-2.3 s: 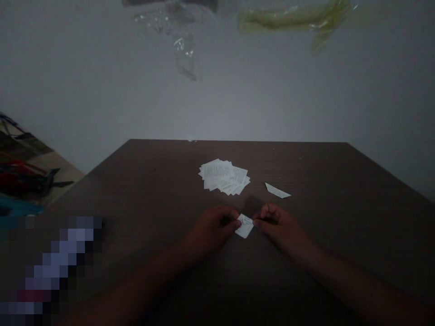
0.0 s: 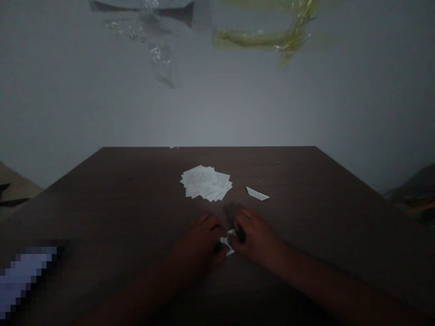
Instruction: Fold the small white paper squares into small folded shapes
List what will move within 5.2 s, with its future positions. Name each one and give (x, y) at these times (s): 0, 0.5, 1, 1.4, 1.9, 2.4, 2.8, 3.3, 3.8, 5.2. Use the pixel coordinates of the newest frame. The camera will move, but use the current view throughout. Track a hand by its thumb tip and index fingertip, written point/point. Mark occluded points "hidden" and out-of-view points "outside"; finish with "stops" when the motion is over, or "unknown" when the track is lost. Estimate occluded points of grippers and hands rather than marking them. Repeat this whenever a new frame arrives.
small white folded paper: (228, 243) (229, 242) (228, 242) (230, 243) (233, 240) (227, 235) (225, 234) (226, 234) (227, 232) (224, 228)
left hand: (219, 248)/(225, 242) (220, 250)/(226, 243) (218, 249)/(225, 243) (217, 249)/(225, 242) (219, 246)/(232, 241) (215, 235)/(229, 236) (213, 234)/(228, 235) (215, 240)/(228, 233) (216, 237)/(227, 226) (214, 238)/(223, 237)
right hand: (231, 237)/(238, 235) (230, 240)/(239, 235) (232, 240)/(240, 232) (234, 232)/(241, 226) (235, 221)/(241, 219) (228, 240)/(228, 240) (229, 242)/(229, 243) (233, 238)/(231, 239) (231, 232)/(234, 230) (230, 236)/(227, 238)

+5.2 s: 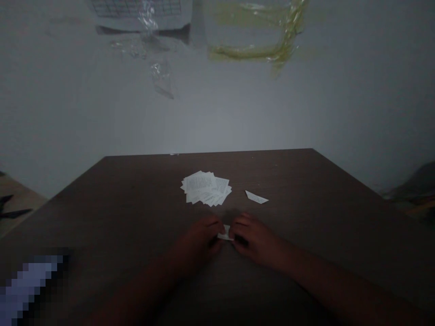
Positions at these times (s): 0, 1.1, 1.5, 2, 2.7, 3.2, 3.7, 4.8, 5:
small white folded paper: (226, 233) (226, 226) (226, 222) (229, 227) (226, 235) (227, 233) (229, 233) (227, 234) (232, 222)
left hand: (216, 243)/(225, 242) (214, 228)/(219, 234) (215, 229)/(215, 232) (218, 230)/(218, 235) (222, 238)/(226, 239) (223, 239)/(225, 238) (222, 239)/(220, 239) (213, 233)/(221, 242) (200, 223)/(206, 233)
right hand: (232, 241)/(229, 243) (229, 230)/(231, 237) (230, 224)/(232, 228) (231, 226)/(234, 232) (229, 233)/(232, 233) (228, 235)/(235, 233) (226, 236)/(230, 230) (230, 232)/(230, 245) (236, 223)/(236, 235)

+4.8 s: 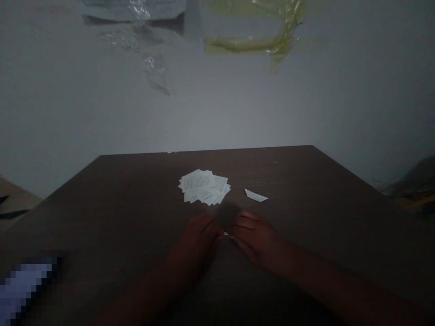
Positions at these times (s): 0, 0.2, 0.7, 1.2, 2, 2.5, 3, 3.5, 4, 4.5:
small white folded paper: (226, 234) (231, 222) (225, 239) (226, 229) (224, 225) (223, 222) (227, 226) (227, 229) (226, 229) (232, 227)
left hand: (212, 233)/(220, 241) (199, 223)/(204, 233) (212, 243)/(220, 247) (199, 230)/(207, 232) (218, 237)/(226, 249) (211, 228)/(216, 235) (224, 239)/(228, 238) (224, 237)/(223, 236) (224, 240)/(222, 236) (228, 236)/(236, 225)
right hand: (229, 232)/(230, 244) (235, 223)/(235, 234) (225, 237)/(228, 251) (230, 231)/(230, 242) (234, 235)/(235, 243) (242, 223)/(242, 227) (222, 231)/(225, 237) (222, 235)/(219, 233) (222, 237)/(224, 233) (230, 232)/(229, 229)

